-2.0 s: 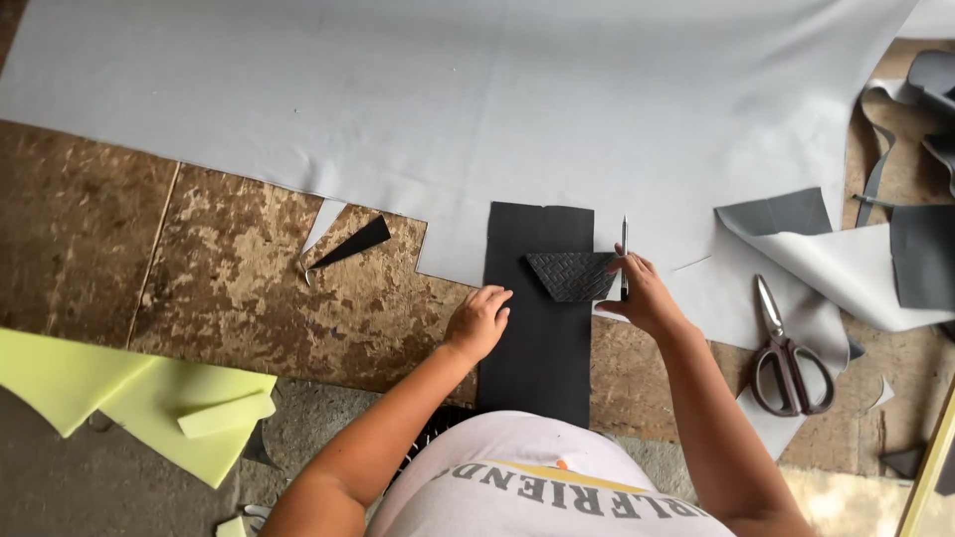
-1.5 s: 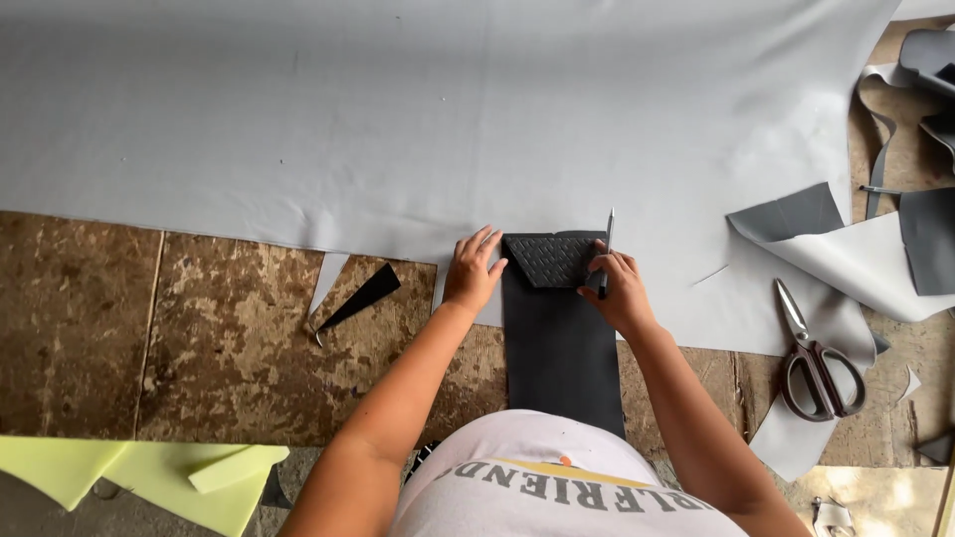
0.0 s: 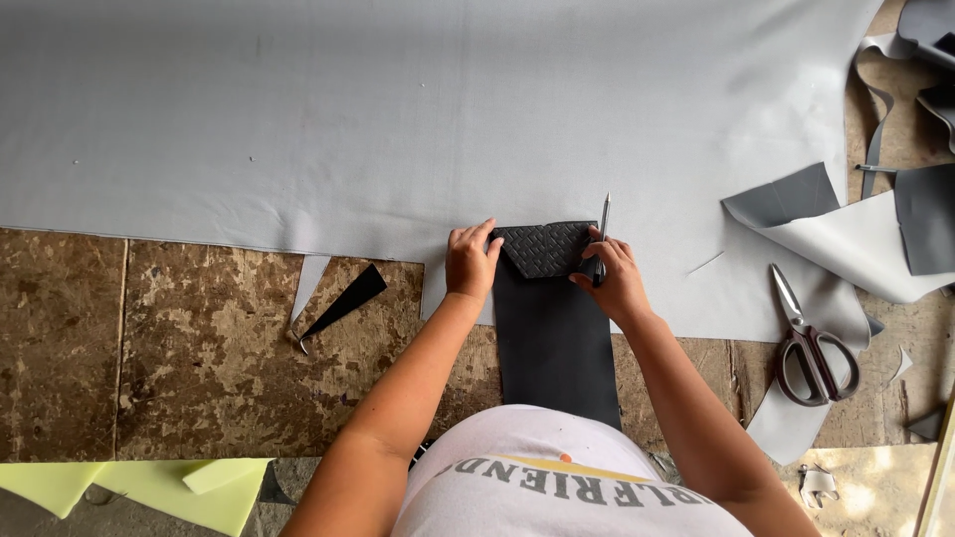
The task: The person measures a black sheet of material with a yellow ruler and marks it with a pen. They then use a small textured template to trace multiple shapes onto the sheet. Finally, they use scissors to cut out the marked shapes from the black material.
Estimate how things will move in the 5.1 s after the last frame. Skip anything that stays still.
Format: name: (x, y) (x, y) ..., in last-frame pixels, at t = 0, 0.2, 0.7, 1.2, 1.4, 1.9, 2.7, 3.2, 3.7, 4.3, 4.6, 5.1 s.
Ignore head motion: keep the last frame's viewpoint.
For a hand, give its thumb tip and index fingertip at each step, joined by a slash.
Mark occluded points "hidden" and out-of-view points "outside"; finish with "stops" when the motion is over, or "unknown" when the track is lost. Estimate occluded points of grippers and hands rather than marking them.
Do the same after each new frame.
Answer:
small black textured trapezoid template: (543, 249) (544, 249) (544, 248) (547, 247) (552, 244) (561, 239) (554, 249) (556, 247) (568, 316) (554, 284) (551, 254) (550, 252)
slim silver and black pen: (603, 236) (602, 237) (604, 236) (603, 233) (612, 230) (517, 255) (610, 280) (619, 255) (678, 264) (625, 270) (618, 235) (619, 233)
left hand: (500, 240)/(493, 219) (500, 242)/(493, 220) (494, 234)/(492, 221) (519, 243)/(528, 242) (521, 248)/(545, 233) (535, 246)/(541, 237) (557, 237)/(550, 235) (558, 240)/(544, 228) (545, 307)/(573, 279) (505, 310)/(515, 296) (506, 282)/(512, 271) (507, 280)/(514, 268)
right hand: (572, 276)/(587, 255) (572, 277)/(586, 255) (572, 277)/(587, 256) (573, 275)/(588, 253) (582, 259)/(592, 244) (513, 259)/(507, 253) (611, 275)/(597, 274) (611, 252)/(601, 255) (635, 281)/(643, 274) (584, 315)/(602, 304) (583, 279)/(595, 267) (584, 274)/(597, 264)

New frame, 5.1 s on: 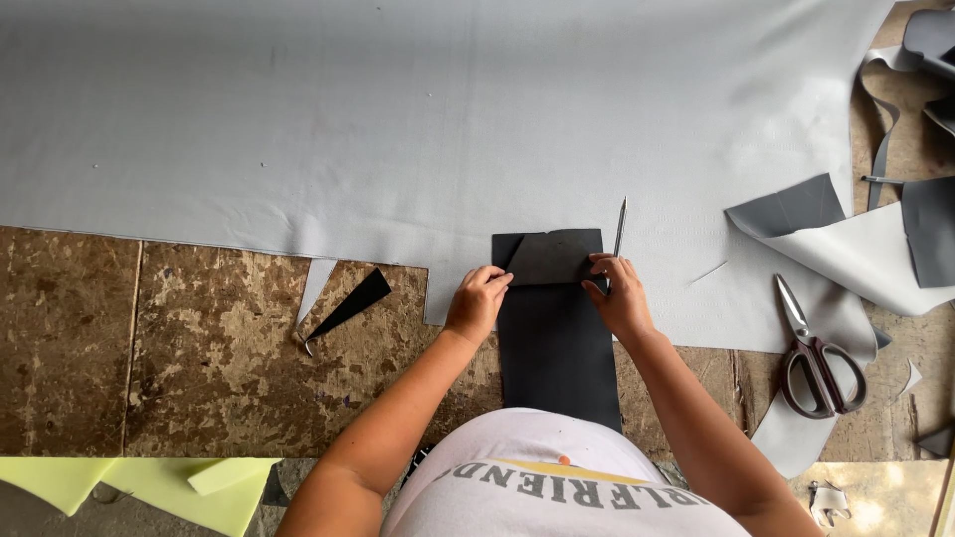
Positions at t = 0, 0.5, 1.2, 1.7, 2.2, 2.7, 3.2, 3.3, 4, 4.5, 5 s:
small black textured trapezoid template: (549, 260) (550, 259) (549, 259) (553, 259) (558, 254) (556, 255) (554, 256) (532, 261) (561, 263) (555, 328) (554, 312)
slim silver and black pen: (618, 242) (619, 241) (618, 241) (618, 239) (658, 232) (620, 231) (601, 237) (555, 229) (626, 222) (622, 321) (617, 301)
left hand: (506, 287)/(513, 276) (506, 287)/(513, 277) (505, 287)/(513, 276) (517, 278)/(520, 274) (564, 285)/(567, 260) (573, 297)/(582, 265) (573, 298)/(582, 266) (572, 299)/(577, 272) (544, 287)/(547, 228) (528, 349)/(532, 316) (534, 327)/(524, 299)
right hand: (583, 282)/(595, 273) (585, 282)/(596, 273) (586, 282)/(596, 272) (586, 282)/(596, 272) (620, 251)/(626, 238) (617, 217)/(600, 228) (582, 231)/(579, 239) (539, 229)/(538, 240) (593, 236)/(604, 231) (579, 357)/(597, 338) (580, 337)/(596, 318)

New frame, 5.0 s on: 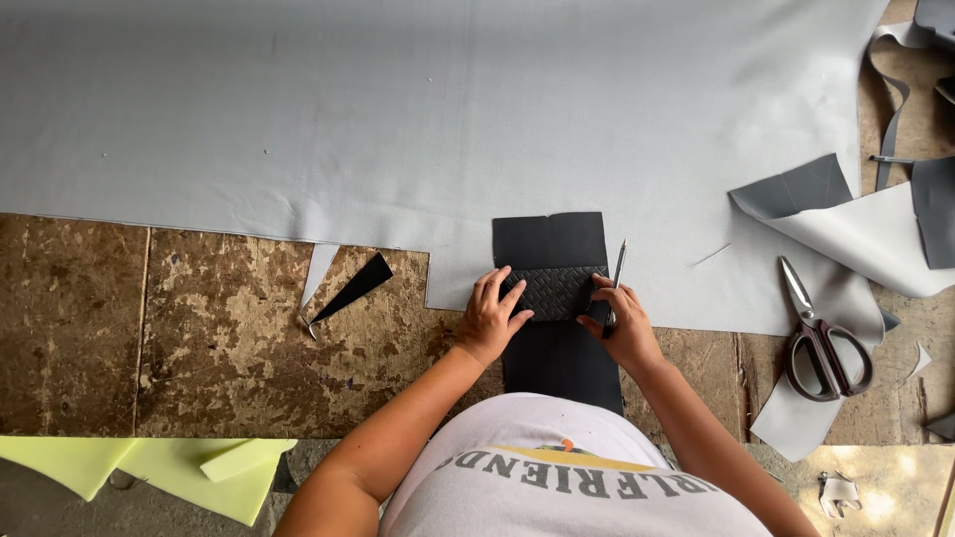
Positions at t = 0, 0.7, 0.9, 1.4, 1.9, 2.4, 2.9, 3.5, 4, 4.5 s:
small black textured trapezoid template: (554, 294) (555, 291) (554, 291) (559, 291) (571, 283) (561, 291) (558, 290) (558, 290) (560, 373) (558, 298)
slim silver and black pen: (616, 282) (617, 278) (617, 277) (617, 283) (534, 310) (565, 336) (642, 292) (656, 341) (626, 369) (631, 291)
left hand: (533, 309)/(524, 281) (535, 308)/(525, 281) (535, 308)/(525, 281) (528, 285)/(564, 281) (544, 294)/(560, 281) (528, 292)/(553, 281) (527, 295)/(555, 283) (535, 321)/(549, 265) (518, 391)/(527, 352) (519, 325)/(521, 306)
right hand: (579, 318)/(595, 299) (581, 316)/(596, 297) (581, 315)/(596, 296) (581, 311)/(597, 293) (517, 307)/(510, 301) (557, 334)/(543, 333) (642, 291)/(625, 285) (642, 340)/(629, 329) (581, 412)/(605, 393) (591, 323)/(607, 316)

